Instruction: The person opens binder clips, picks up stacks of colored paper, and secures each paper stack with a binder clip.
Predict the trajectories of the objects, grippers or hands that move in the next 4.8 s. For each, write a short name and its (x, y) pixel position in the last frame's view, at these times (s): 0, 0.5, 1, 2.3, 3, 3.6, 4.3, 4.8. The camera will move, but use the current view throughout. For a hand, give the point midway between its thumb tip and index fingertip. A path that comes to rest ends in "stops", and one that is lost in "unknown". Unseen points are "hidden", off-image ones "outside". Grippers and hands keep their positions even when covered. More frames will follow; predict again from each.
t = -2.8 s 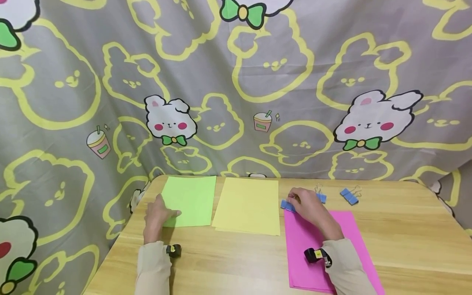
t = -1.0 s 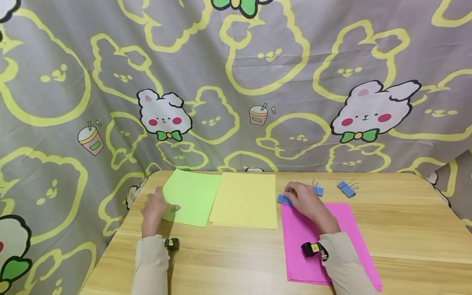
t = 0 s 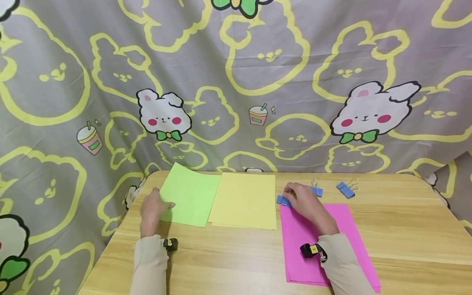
green paper stack: (189, 196) (191, 195) (191, 195) (180, 188) (183, 189) (185, 181) (187, 183) (189, 184)
left hand: (164, 200) (166, 196) (171, 200) (169, 187) (172, 189) (172, 188) stops

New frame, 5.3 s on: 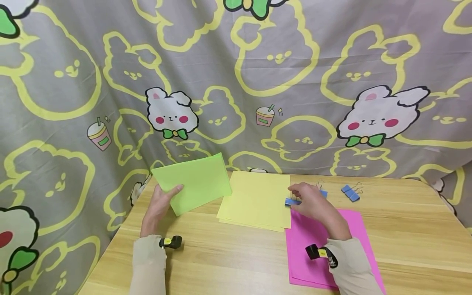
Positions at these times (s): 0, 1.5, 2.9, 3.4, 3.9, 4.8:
green paper stack: (194, 183) (208, 184) (225, 189) (230, 189) (233, 190) (234, 189)
blue binder clip: (291, 202) (288, 196) (278, 192) (276, 191) stops
left hand: (180, 184) (191, 183) (209, 185) (214, 185) (218, 186) (218, 185)
right hand: (292, 199) (292, 195) (285, 194) (283, 192) (283, 190) (286, 190)

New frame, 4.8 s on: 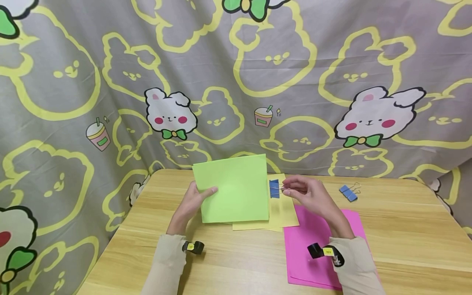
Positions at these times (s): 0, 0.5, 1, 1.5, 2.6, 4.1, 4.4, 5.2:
green paper stack: (233, 189) (233, 189) (237, 190) (239, 191) (238, 192) (204, 207) (189, 207) (184, 213)
blue binder clip: (274, 188) (276, 187) (274, 187) (272, 190) (270, 191) (214, 175) (197, 175) (191, 185)
left hand: (217, 186) (217, 185) (220, 186) (223, 187) (219, 186) (186, 183) (170, 186) (165, 193)
right hand: (285, 190) (285, 189) (284, 189) (282, 190) (278, 188) (322, 183) (346, 188) (357, 189)

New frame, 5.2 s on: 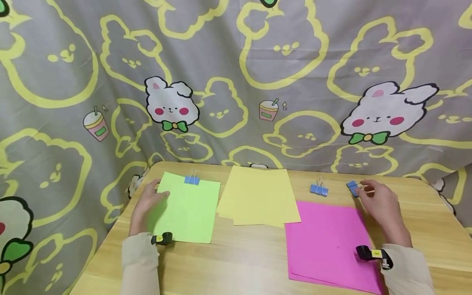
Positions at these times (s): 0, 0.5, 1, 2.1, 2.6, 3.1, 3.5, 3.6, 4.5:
blue binder clip: (354, 188) (355, 189) (349, 190) (364, 198) (367, 202) (367, 203) stops
left hand: (165, 187) (163, 192) (179, 185) (240, 184) (249, 189) (253, 190) (253, 184) (252, 184) (244, 183)
right hand: (361, 187) (371, 180) (363, 187) (374, 191) (375, 194) stops

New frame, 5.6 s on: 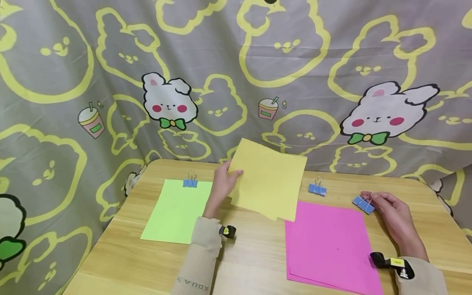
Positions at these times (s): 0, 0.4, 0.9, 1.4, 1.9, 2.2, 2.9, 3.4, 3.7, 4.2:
yellow paper stack: (268, 179) (266, 166) (268, 174) (269, 173) (274, 177) (269, 175) (272, 178) (274, 177) stops
blue binder clip: (364, 205) (363, 205) (364, 204) (364, 205) (365, 205) (365, 204) (363, 205) (338, 208) (320, 211) (307, 208)
left hand: (242, 167) (237, 160) (241, 165) (250, 172) (253, 172) (247, 170) (250, 171) stops
right hand: (374, 197) (373, 196) (375, 197) (375, 197) (375, 197) (375, 196) (374, 197) (336, 196) (314, 199) (305, 199)

